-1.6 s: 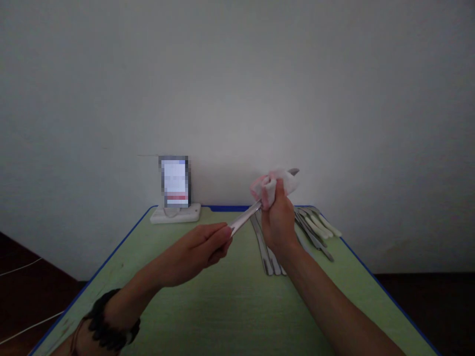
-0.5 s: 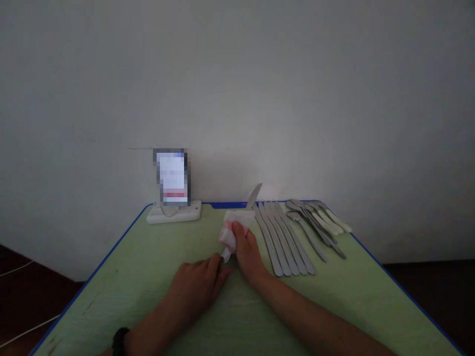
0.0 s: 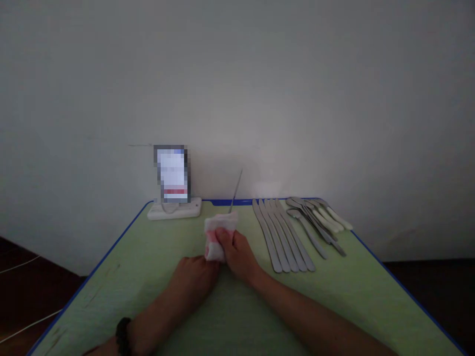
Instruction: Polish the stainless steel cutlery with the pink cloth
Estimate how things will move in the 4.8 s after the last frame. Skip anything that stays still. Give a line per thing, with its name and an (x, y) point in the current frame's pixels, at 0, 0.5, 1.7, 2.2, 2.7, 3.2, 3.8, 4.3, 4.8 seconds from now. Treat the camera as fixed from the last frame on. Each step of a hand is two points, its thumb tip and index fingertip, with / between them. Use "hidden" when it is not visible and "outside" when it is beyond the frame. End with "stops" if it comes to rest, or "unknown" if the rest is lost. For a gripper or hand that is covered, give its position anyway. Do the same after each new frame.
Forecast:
stainless steel table knife: (229, 220) (231, 235) (236, 221) (239, 222) (241, 225) (234, 224) (234, 223) (232, 222) (229, 223)
pink and white cloth: (219, 235) (231, 226) (229, 232) (233, 230) (228, 233) (225, 233) (226, 232) (224, 229) (222, 230)
left hand: (210, 263)/(210, 272) (220, 258)/(217, 266) (225, 259)/(224, 276) (229, 252)/(226, 268) (228, 251)/(223, 265) (228, 253)/(223, 271) (230, 253)/(227, 268) (230, 254)/(225, 270) (231, 256)/(225, 275)
right hand: (219, 227)/(215, 241) (234, 216)/(224, 231) (230, 225)/(223, 241) (233, 226)/(225, 239) (227, 228)/(223, 236) (227, 227)/(221, 243) (228, 225)/(223, 241) stops

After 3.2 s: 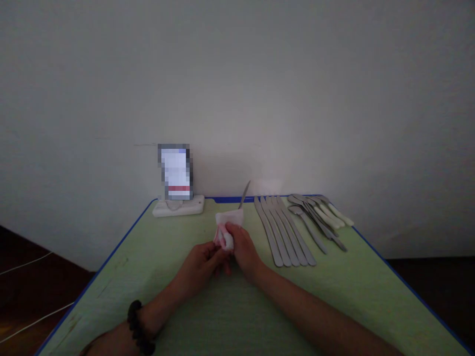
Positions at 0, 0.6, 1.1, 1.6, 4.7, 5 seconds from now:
stainless steel table knife: (236, 220) (236, 219) (234, 218) (231, 219) (235, 219) (246, 223)
pink and white cloth: (227, 228) (228, 227) (226, 225) (224, 226) (235, 203) (253, 196)
left hand: (230, 248)/(226, 265) (232, 247)/(230, 261) (232, 249)/(227, 263) (233, 250)/(228, 268) (229, 255)/(227, 255) (239, 251)/(232, 268)
right hand: (228, 222)/(224, 238) (229, 221)/(225, 236) (229, 219)/(225, 232) (227, 220)/(224, 234) (244, 192)/(226, 205) (262, 185)/(245, 196)

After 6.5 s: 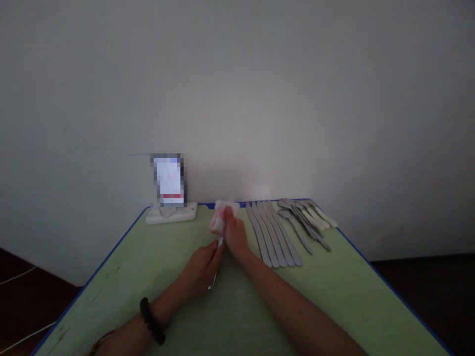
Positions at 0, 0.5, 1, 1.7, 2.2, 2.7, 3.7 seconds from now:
stainless steel table knife: (220, 243) (225, 242) (238, 224) (222, 216) (223, 218) (225, 215) (226, 215)
pink and white cloth: (222, 216) (230, 209) (248, 196) (218, 218) (218, 220) stops
left hand: (224, 245)/(221, 258) (226, 250)/(221, 264) (227, 251)/(227, 265) (218, 242)/(218, 261) (214, 237)/(215, 254) (216, 239)/(216, 259) (219, 242)/(217, 259)
right hand: (229, 202)/(221, 225) (237, 198)/(227, 221) (254, 184)/(241, 199) (223, 207)/(212, 230) (221, 209)/(212, 229) (222, 213)/(216, 232) (223, 214)/(216, 232)

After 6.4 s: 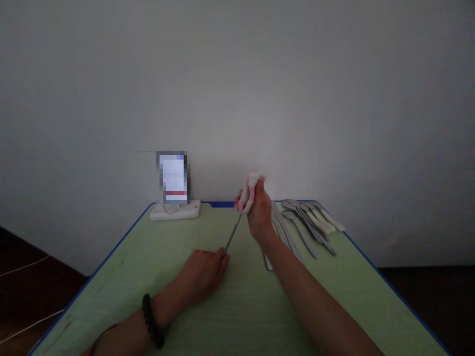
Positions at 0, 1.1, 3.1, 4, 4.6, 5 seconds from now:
stainless steel table knife: (238, 222) (237, 224) (230, 220) (243, 221) (224, 214) (247, 221)
pink and white cloth: (249, 192) (245, 195) (231, 205) (255, 193) (220, 212) (259, 189)
left hand: (227, 256)/(224, 262) (227, 255)/(223, 259) (223, 253)/(221, 260) (227, 249)/(221, 268) (225, 242)/(225, 249) (231, 255)/(222, 269)
right hand: (264, 176)/(245, 193) (257, 181)/(240, 192) (246, 189)/(231, 208) (262, 182)/(249, 185) (223, 203)/(215, 218) (267, 179)/(251, 185)

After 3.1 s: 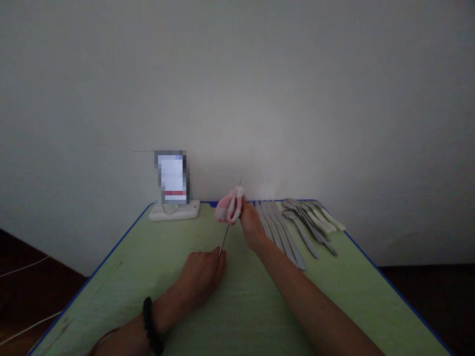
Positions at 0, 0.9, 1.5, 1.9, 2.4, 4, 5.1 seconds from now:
stainless steel table knife: (229, 221) (242, 221) (223, 214) (247, 221) (239, 219) (246, 205) (218, 223)
pink and white cloth: (230, 205) (254, 193) (219, 212) (259, 189) (245, 194) (246, 189) (221, 239)
left hand: (223, 253)/(220, 261) (226, 249)/(220, 268) (224, 243)/(224, 249) (231, 256)/(222, 270) (229, 251)/(221, 265) (223, 245)/(222, 251) (189, 222)/(196, 222)
right hand: (245, 189)/(230, 208) (262, 181)/(249, 185) (223, 203)/(214, 218) (267, 178)/(250, 185) (252, 183)/(239, 198) (254, 179)/(242, 200) (217, 238)/(220, 239)

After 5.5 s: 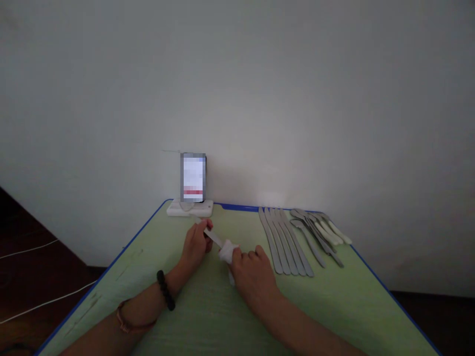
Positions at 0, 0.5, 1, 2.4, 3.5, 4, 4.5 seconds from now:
stainless steel table knife: (230, 253) (235, 253) (233, 250) (240, 251) (244, 213) (239, 208) (252, 214)
pink and white cloth: (229, 257) (231, 259) (234, 261) (245, 268) (250, 194) (239, 195) (267, 189)
left hand: (210, 220)/(210, 229) (204, 216)/(205, 223) (211, 218)/(214, 224) (206, 215)/(208, 232) (230, 234)/(225, 254) (233, 229)/(230, 244) (234, 236)/(225, 254)

